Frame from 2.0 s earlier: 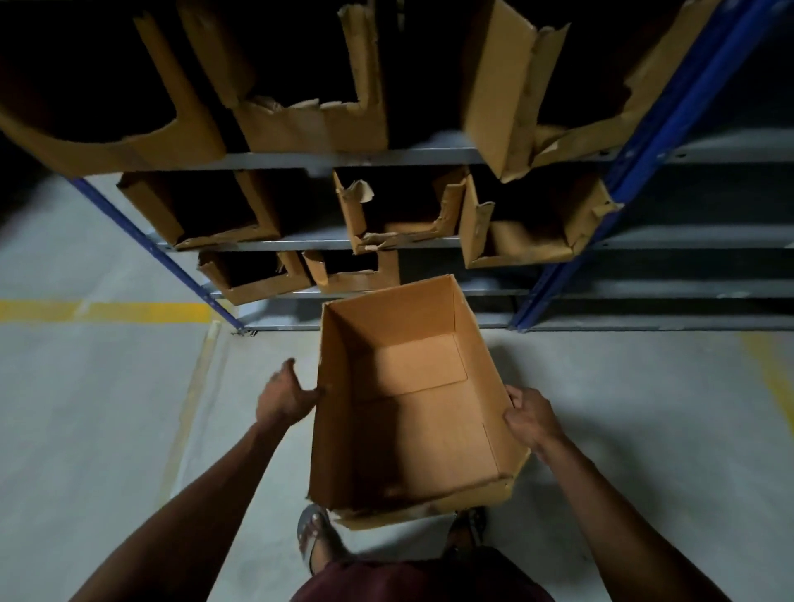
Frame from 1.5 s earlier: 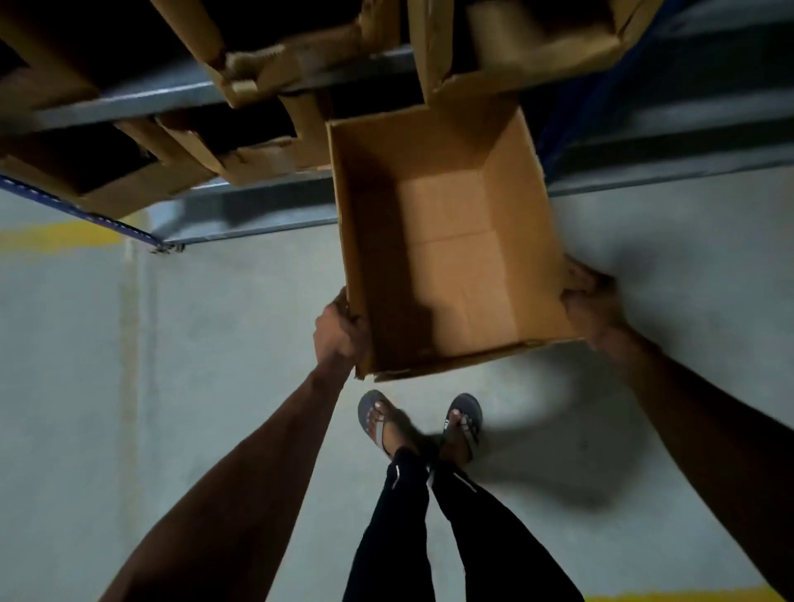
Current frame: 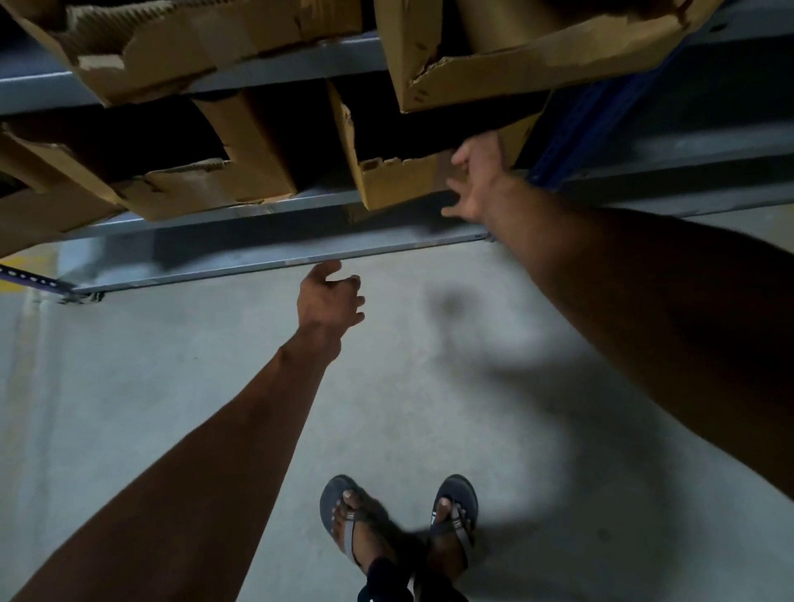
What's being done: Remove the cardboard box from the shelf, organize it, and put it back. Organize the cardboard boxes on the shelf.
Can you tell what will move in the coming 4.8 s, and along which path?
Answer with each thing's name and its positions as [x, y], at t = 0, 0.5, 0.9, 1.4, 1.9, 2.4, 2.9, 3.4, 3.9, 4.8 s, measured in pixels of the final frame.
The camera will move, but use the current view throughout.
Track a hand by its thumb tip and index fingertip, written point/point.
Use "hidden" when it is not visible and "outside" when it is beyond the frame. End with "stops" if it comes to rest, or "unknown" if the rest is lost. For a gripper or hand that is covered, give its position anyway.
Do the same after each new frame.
open cardboard box with a low front: [428, 155] [444, 135] [444, 135] [444, 135] hidden hidden hidden hidden hidden hidden
left hand: [351, 288]/[342, 268] [308, 347]/[320, 338] outside unknown
right hand: [454, 163]/[443, 152] [463, 332]/[441, 319] outside unknown

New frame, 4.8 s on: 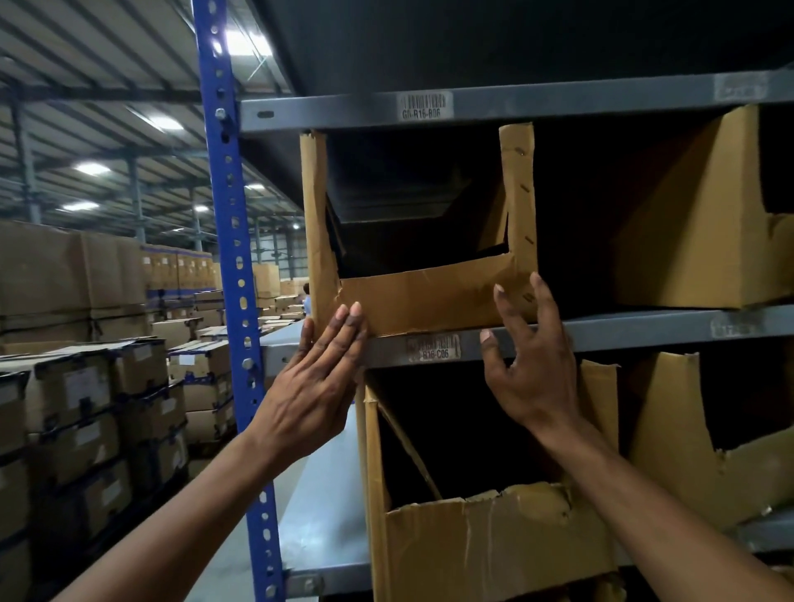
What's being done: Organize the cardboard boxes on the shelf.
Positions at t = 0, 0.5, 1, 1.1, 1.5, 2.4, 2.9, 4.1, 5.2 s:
cardboard bin with a wide cutout: [422, 271] [412, 269] [410, 271] [411, 270] [399, 274] [414, 270] [416, 271] [407, 268] [407, 268]
left hand: [353, 370]/[357, 321] [338, 378]/[348, 323] [329, 391]/[320, 322] [333, 393]/[318, 320] [339, 413]/[331, 327] [356, 333]/[320, 288] [354, 334]/[310, 284] [768, 314]/[735, 299] [750, 272]/[681, 217]
right hand: [486, 333]/[500, 286] [487, 341]/[505, 287] [472, 336]/[532, 291] [477, 327]/[538, 287] [504, 314]/[548, 280] [502, 283]/[505, 286] [491, 300]/[501, 280] outside outside

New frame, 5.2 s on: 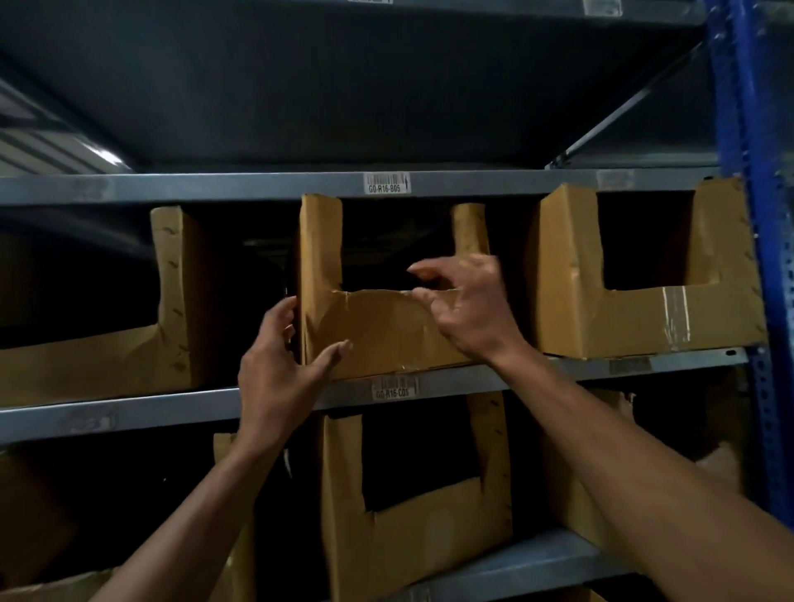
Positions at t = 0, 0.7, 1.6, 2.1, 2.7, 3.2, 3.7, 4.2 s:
left hand: [346, 346]/[296, 296] [334, 379]/[307, 338] [328, 368]/[293, 374] [334, 367]/[297, 376] [332, 371]/[299, 372] [333, 377]/[282, 339] [514, 391]/[483, 360] [664, 327]/[594, 308]
right hand: [421, 288]/[417, 266] [468, 350]/[497, 310] [466, 363]/[486, 327] [471, 367]/[492, 331] [478, 368]/[497, 336] [480, 372]/[503, 333] [648, 364]/[653, 335] [747, 313]/[739, 330]

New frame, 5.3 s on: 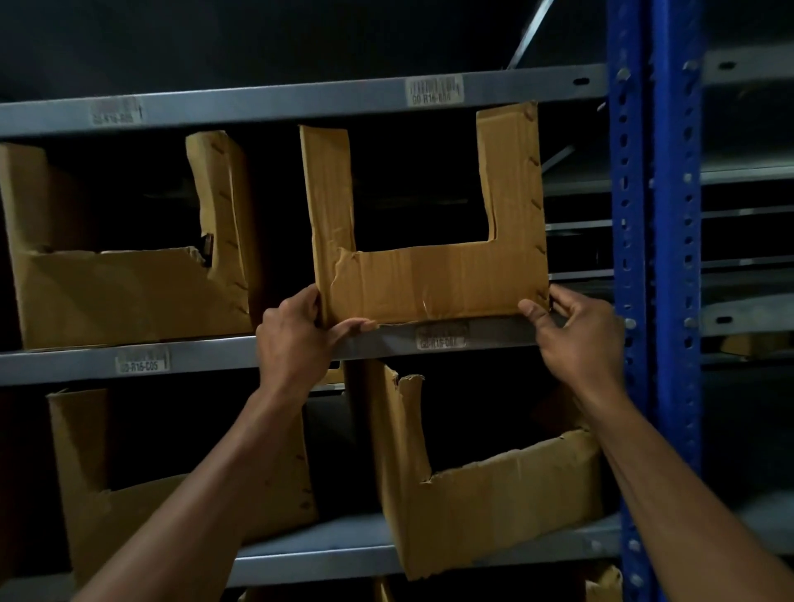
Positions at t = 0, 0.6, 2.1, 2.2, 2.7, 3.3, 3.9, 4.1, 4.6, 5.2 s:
taped cardboard bin with a deep square cutout: [428, 248] [428, 248] [421, 272] stops
cardboard bin with crumpled top corners: [490, 472] [490, 472] [433, 496] [431, 484] [438, 455] stops
left hand: [372, 318]/[334, 308] [373, 316]/[334, 302] [358, 570]/[321, 501] [353, 566]/[321, 507] [365, 552]/[340, 487] [354, 554]/[333, 518] [346, 547]/[335, 517] [344, 549]/[336, 519] [346, 559]/[322, 518] outside
right hand: [524, 300]/[551, 280] [522, 312]/[550, 286] [467, 522]/[477, 488] [485, 510]/[507, 456] [516, 538]/[554, 485] [529, 550]/[555, 514] [530, 552]/[555, 520] [532, 554]/[556, 520] [533, 575]/[559, 523] outside

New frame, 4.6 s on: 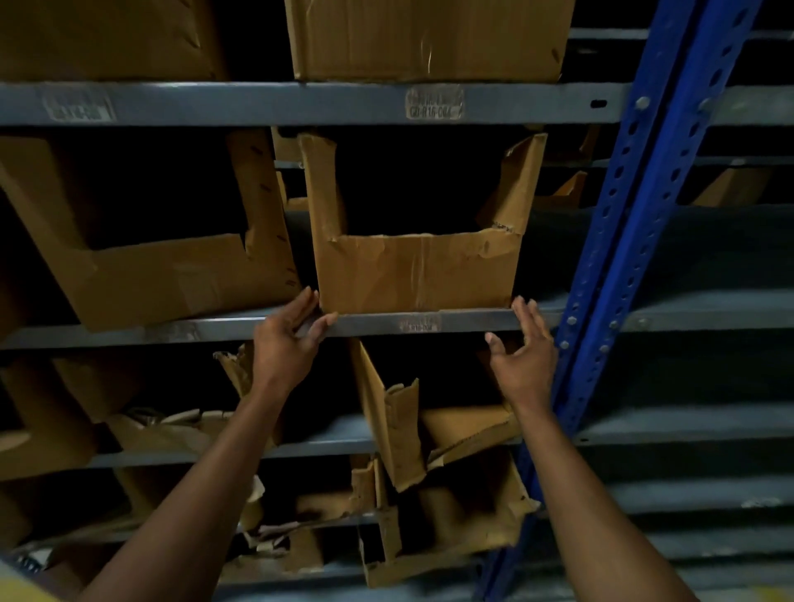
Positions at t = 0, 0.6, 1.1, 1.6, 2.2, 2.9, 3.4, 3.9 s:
stapled cardboard bin with a tape patch: [161, 248] [161, 248] [161, 248] [129, 254] [136, 251] [164, 251] stops
left hand: [331, 317]/[308, 290] [244, 400]/[244, 391] [42, 333]/[40, 314] [38, 309]/[13, 270] [62, 313]/[50, 305] [77, 317]/[60, 331] [104, 362]/[67, 321] [109, 384]/[57, 334]
right hand: [487, 336]/[517, 302] [410, 364]/[407, 356] [246, 305]/[275, 273] [209, 291]/[270, 262] [214, 294]/[252, 273] [242, 323]/[278, 293] [218, 338]/[262, 302] [223, 348]/[266, 305]

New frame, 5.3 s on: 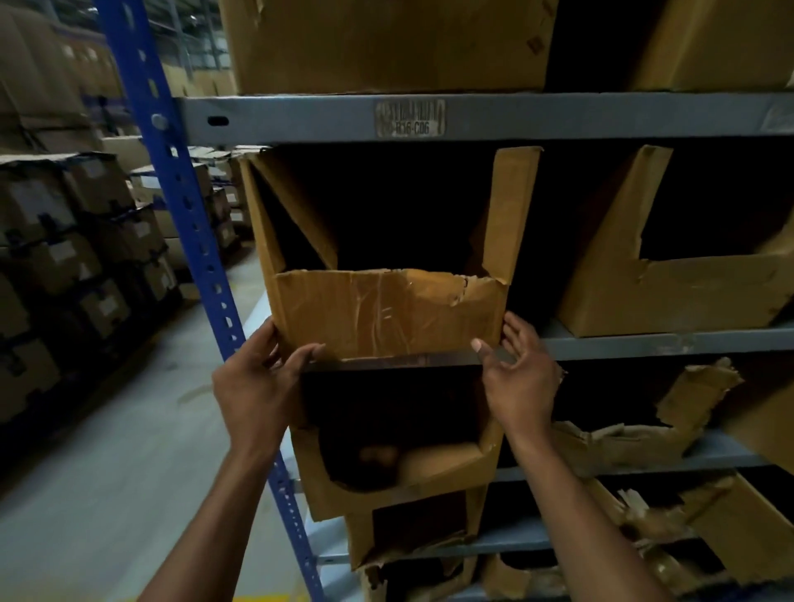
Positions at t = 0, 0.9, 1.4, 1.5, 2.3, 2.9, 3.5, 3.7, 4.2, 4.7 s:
creased cardboard bin with a ragged taped front: [391, 278] [407, 269] stops
cardboard bin with a rounded cutout: [399, 465] [399, 465] [399, 465] [399, 465] [399, 465] [399, 465] [399, 465] [408, 454] [389, 435] [391, 439]
left hand: [323, 343]/[287, 313] [335, 341]/[308, 325] [333, 340]/[304, 322] [333, 340]/[305, 323] [331, 342]/[304, 324] [327, 379]/[289, 348] [356, 531]/[319, 510] [346, 521]/[310, 501] [335, 501]/[300, 467] [336, 510]/[309, 466]
right hand: [477, 342]/[509, 311] [493, 334]/[518, 312] [487, 338]/[516, 313] [486, 338]/[516, 312] [489, 341]/[514, 317] [508, 377]/[525, 351] [483, 496]/[508, 457] [471, 485]/[490, 453] [450, 478]/[483, 447] [450, 484]/[480, 455]

